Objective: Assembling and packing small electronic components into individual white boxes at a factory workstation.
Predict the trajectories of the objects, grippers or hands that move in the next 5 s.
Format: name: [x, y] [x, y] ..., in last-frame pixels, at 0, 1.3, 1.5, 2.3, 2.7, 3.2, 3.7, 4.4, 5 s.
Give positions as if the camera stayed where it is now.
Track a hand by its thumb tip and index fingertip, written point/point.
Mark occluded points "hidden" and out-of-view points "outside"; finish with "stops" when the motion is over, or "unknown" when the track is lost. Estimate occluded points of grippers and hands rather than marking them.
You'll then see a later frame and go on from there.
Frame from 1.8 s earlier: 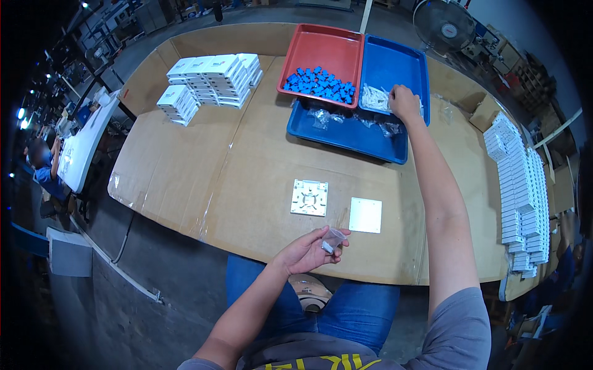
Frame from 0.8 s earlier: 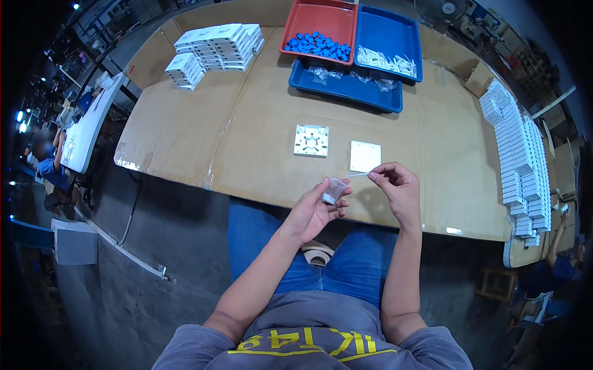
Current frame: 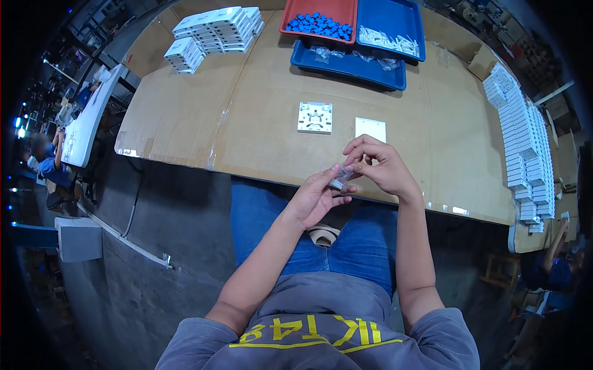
left hand: [333, 164]/[350, 168] [334, 167]/[335, 162] [331, 167]/[331, 161] [331, 167]/[331, 164] [331, 167]/[329, 164] [333, 168]/[332, 164] [337, 172]/[335, 167] [337, 172]/[336, 168] [327, 172]/[336, 175]

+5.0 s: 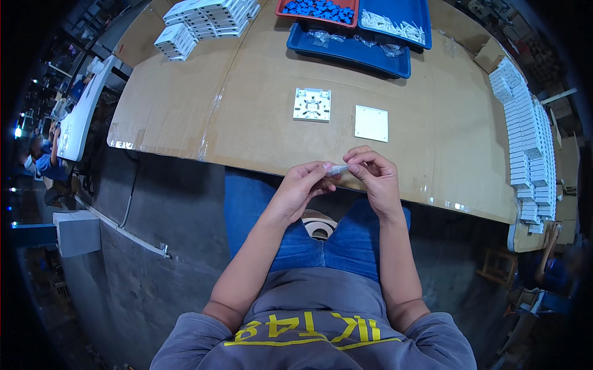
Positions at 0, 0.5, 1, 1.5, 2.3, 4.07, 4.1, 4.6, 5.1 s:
small clear plastic bag of parts: [338, 170] [345, 166] [341, 162] [333, 162] [330, 162] [318, 103] [317, 104] stops
left hand: [325, 164]/[335, 167] [328, 164]/[329, 161] [327, 165]/[327, 160] [322, 166]/[320, 159] [322, 162]/[319, 147] [309, 108]/[309, 101] [308, 107]/[307, 100] [305, 109]/[304, 104] [304, 124]/[304, 112]
right hand: [348, 168]/[350, 162] [339, 176]/[340, 153] [340, 170]/[345, 148] [340, 166]/[341, 147] [338, 164]/[340, 149] [331, 107]/[329, 104] [330, 106]/[328, 104] [327, 110]/[328, 108] [330, 116]/[328, 112]

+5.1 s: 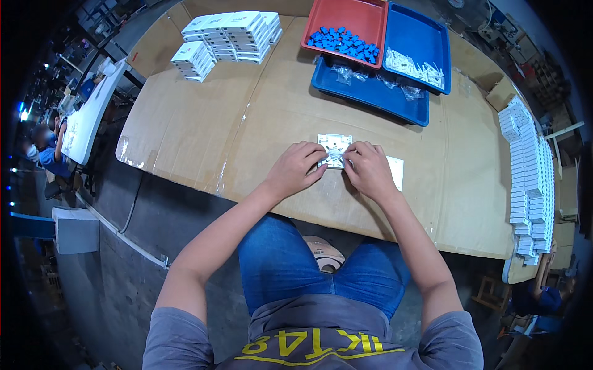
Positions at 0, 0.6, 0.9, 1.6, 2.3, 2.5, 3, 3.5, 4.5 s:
small blue connector: hidden hidden hidden [369, 51] [406, 17] [466, 29] [415, 91] [354, 143] [326, 144]
left hand: [324, 169]/[325, 157] [323, 169]/[323, 160] [322, 169]/[327, 156] [326, 176]/[323, 138] [330, 178]/[326, 143] [327, 178]/[325, 144] [326, 173]/[323, 138] [328, 175]/[322, 133] [331, 174]/[323, 133]
right hand: [349, 163]/[348, 158] [347, 162]/[347, 157] [349, 168]/[341, 156] [367, 49]/[371, 46] [404, 29]/[415, 21] [455, 37]/[476, 36] [422, 97]/[419, 88] [354, 151]/[353, 131] [330, 152]/[329, 143]

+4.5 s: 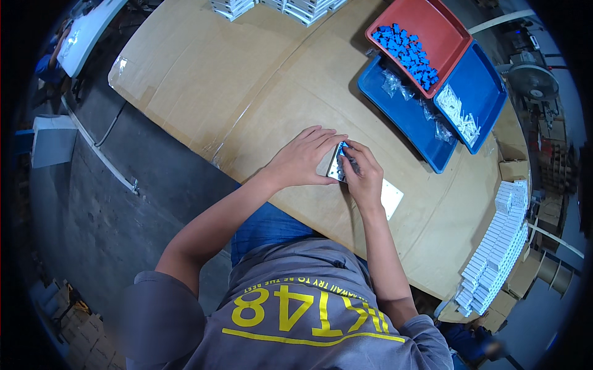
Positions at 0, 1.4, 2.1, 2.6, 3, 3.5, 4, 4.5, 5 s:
small clear plastic bag of parts: hidden [344, 156] [342, 180] [351, 191] [370, 207] [372, 209] [368, 209] [362, 209] hidden
white slotted box base: [337, 165] [348, 157] [345, 184] [355, 196] [373, 212] [374, 214] [369, 214] [362, 215] [355, 221]
white square box lid: [390, 199] [386, 200] [383, 201] [462, 214] [430, 215] [398, 200] [387, 201] [375, 203] [364, 208]
small blue connector: [343, 148] [354, 143] [353, 196] [360, 208] [377, 226] [380, 229] [376, 226] [370, 227] hidden
left hand: [335, 180]/[345, 137] [338, 175]/[341, 132] [324, 154]/[356, 166] [337, 167]/[370, 185] [358, 180]/[387, 202] [362, 182]/[388, 195] [361, 180]/[385, 193] [355, 184]/[378, 196] [347, 183]/[369, 198]
right hand: [343, 158]/[346, 149] [380, 214]/[388, 198] [367, 205]/[389, 188] [479, 224]/[465, 187] [443, 212]/[428, 183] [393, 207]/[386, 186] [384, 208]/[376, 189] [374, 204]/[365, 190] [359, 211]/[355, 192]

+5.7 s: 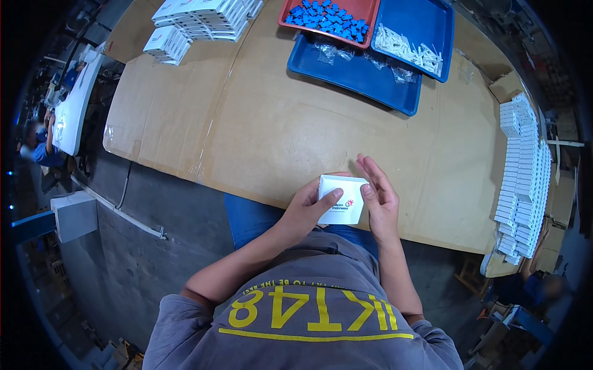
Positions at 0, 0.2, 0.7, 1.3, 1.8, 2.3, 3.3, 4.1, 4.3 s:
white slotted box base: [341, 178] [348, 184] [344, 170] [361, 173] [358, 186] [357, 185] [355, 162] [346, 170] [359, 176]
white square box lid: [341, 201] [347, 202] [345, 186] [361, 184] [359, 196] [358, 194] [354, 178] hidden hidden
left hand: [340, 189]/[348, 181] [345, 200]/[351, 183] [343, 188]/[347, 167] [355, 194]/[354, 156] [351, 201]/[360, 178] [352, 201]/[358, 177] [350, 187]/[348, 163] [328, 180]/[338, 170] [345, 198]/[343, 167]
right hand: [363, 182]/[364, 160] [359, 198]/[356, 183] [350, 194]/[353, 173] [357, 189]/[366, 167] [360, 208]/[367, 181] [361, 204]/[366, 180] [357, 187]/[364, 169] [377, 197]/[388, 167] [356, 207]/[385, 171]

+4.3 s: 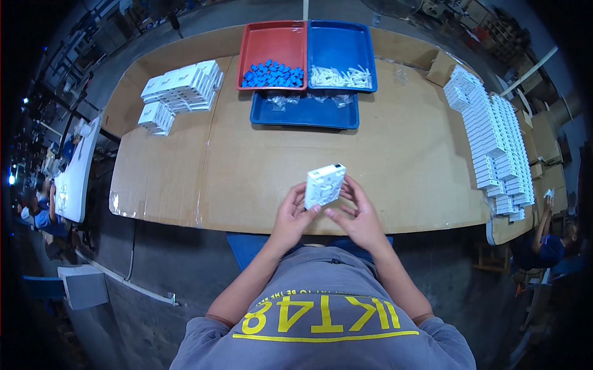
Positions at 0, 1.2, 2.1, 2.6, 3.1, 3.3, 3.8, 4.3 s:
white slotted box base: [324, 187] [496, 167] [495, 164] hidden hidden hidden hidden hidden
closed white box with logo: hidden hidden hidden hidden hidden [179, 72] [191, 68] [175, 55]
left hand: [317, 207]/[309, 184] [339, 213]/[330, 220] [346, 213]/[340, 215] [302, 184]/[295, 191] [181, 157]/[173, 153] [176, 159]/[166, 154] [182, 161]/[168, 154] [183, 161]/[169, 152]
right hand: [328, 211]/[344, 177] [489, 160]/[502, 170] [487, 156]/[498, 163] [407, 168]/[409, 160] [276, 89]/[272, 80] [214, 56]/[214, 54] [185, 72]/[190, 65] [179, 59]/[183, 52]

